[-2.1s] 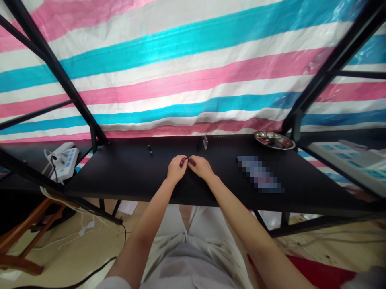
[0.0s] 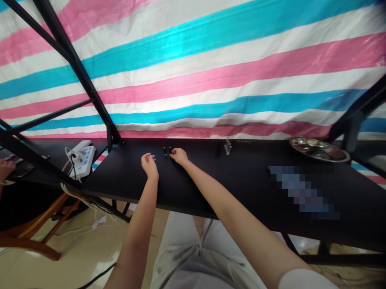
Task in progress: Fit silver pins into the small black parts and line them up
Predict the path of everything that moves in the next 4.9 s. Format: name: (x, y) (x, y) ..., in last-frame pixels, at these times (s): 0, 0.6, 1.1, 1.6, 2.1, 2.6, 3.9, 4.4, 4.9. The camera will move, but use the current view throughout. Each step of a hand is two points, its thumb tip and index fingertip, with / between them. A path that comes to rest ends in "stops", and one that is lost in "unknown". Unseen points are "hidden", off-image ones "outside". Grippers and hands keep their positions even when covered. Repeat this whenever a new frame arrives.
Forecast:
small black part: hidden hidden hidden hidden (218, 153) (214, 158) (212, 159) (209, 160) (184, 151)
silver pin: hidden hidden hidden (232, 153) (231, 153) (230, 153) (215, 160) hidden hidden
left hand: (150, 156)/(150, 155) (150, 156)/(150, 154) (212, 163)/(218, 152) (220, 157)/(224, 148) (218, 155)/(218, 154) (216, 158)/(215, 157) (210, 163)/(215, 157) (210, 161)/(211, 158) (164, 152)/(167, 154)
right hand: (171, 155)/(171, 154) (178, 156)/(177, 153) (239, 151)/(241, 147) (233, 156)/(232, 153) (230, 154)/(231, 153) (229, 153)/(230, 154) (215, 162)/(216, 164) (209, 164)/(209, 165) (183, 157)/(185, 157)

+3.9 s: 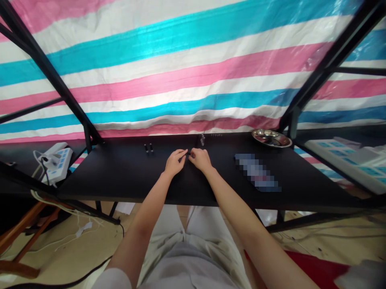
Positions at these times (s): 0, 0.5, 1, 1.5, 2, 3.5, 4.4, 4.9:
small black part: (186, 153) (184, 153) (163, 148) (155, 147) stops
silver pin: hidden hidden hidden hidden hidden (203, 142) (183, 147) hidden
left hand: (185, 156)/(188, 151) (184, 154)/(185, 152) (143, 150)/(146, 151) (139, 152)/(143, 153) (144, 153)/(147, 156) (181, 148)/(181, 146) (174, 149)/(174, 147) (180, 153)/(182, 143)
right hand: (190, 156)/(191, 157) (184, 157)/(185, 158) (163, 153)/(164, 153) (155, 151)/(156, 150) (170, 147)/(168, 145) (202, 145)/(203, 145) (187, 151)/(187, 151) (187, 152)/(187, 152)

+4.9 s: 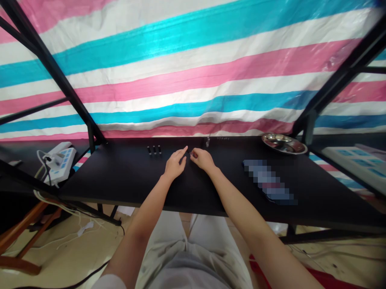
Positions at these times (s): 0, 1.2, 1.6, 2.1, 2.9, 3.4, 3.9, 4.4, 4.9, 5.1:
small black part: (188, 153) (176, 154) (164, 149) stops
small black part: hidden hidden hidden hidden hidden (199, 144) (181, 151) (183, 152) (186, 154) (188, 154)
silver pin: hidden hidden hidden hidden (208, 145) (207, 144) (208, 144) (188, 153) (189, 155) hidden
left hand: (184, 158)/(187, 147) (165, 150)/(166, 147) (154, 149)/(158, 151) (155, 149)/(161, 152) (202, 150)/(202, 139) (199, 147)/(199, 146) (177, 153)/(177, 152) (179, 155)/(179, 153) (184, 159)/(184, 151) (186, 162)/(187, 153)
right hand: (192, 156)/(192, 157) (176, 158)/(178, 158) (165, 154)/(166, 154) (167, 154)/(168, 151) (206, 147)/(209, 146) (207, 146)/(208, 146) (207, 146)/(207, 147) (192, 155)/(192, 156) stops

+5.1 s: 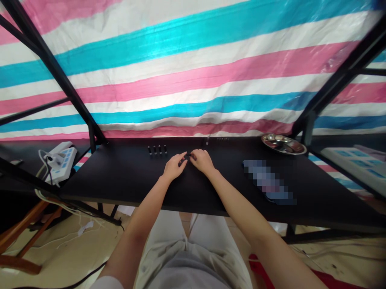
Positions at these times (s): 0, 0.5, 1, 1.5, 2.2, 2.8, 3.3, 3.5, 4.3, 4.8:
small black part: (188, 154) (177, 150) (170, 148) stops
small black part: hidden hidden hidden (206, 144) (193, 144) (180, 155) stops
silver pin: (207, 143) (207, 143) (207, 143) hidden hidden (183, 156) (185, 155) (184, 156) hidden hidden
left hand: (186, 162)/(187, 153) (168, 150)/(171, 150) (156, 149)/(162, 151) (159, 148)/(165, 152) (173, 152)/(177, 151) (180, 157)/(182, 153) (179, 155)/(179, 151) (180, 155)/(180, 151) (181, 155)/(182, 153) (180, 155)/(179, 156)
right hand: (191, 157)/(191, 157) (177, 155)/(178, 155) (170, 153)/(171, 152) (201, 149)/(204, 149) (190, 148)/(192, 150) (182, 157)/(182, 159) (185, 157)/(185, 157) (185, 157)/(184, 157) (185, 158)/(184, 155) (184, 159)/(182, 154)

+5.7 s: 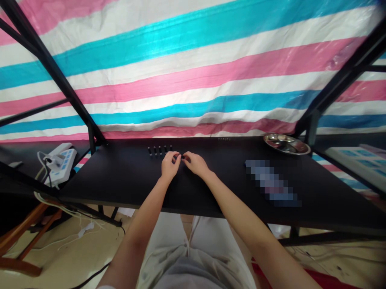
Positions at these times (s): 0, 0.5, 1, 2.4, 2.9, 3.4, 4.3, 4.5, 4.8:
small black part: (182, 156) (179, 149) (177, 148) (178, 148) (178, 148) (178, 148) (177, 148) (176, 149) (179, 157)
left hand: (179, 156)/(179, 154) (160, 152)/(162, 151) (168, 153)/(170, 153) unknown
right hand: (184, 160)/(182, 158) (178, 153)/(180, 154) (178, 154)/(180, 152) unknown

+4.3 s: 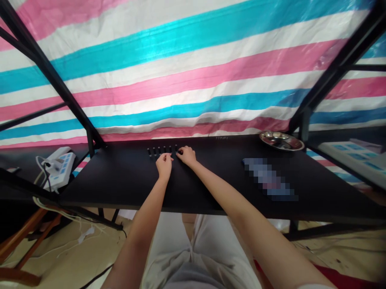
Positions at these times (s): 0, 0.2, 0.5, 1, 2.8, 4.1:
small black part: (176, 149) (175, 149) (178, 156) (185, 157) (185, 157) (181, 155)
left hand: (168, 155)/(172, 155) (169, 155)/(172, 155) (175, 154)/(174, 153) (182, 157)/(181, 154) (181, 157)/(181, 157) (176, 153)/(178, 161)
right hand: (177, 153)/(178, 152) (176, 153)/(178, 153) (180, 158)/(180, 158) (190, 152)/(191, 162) (191, 151)/(192, 161) (187, 156)/(184, 153)

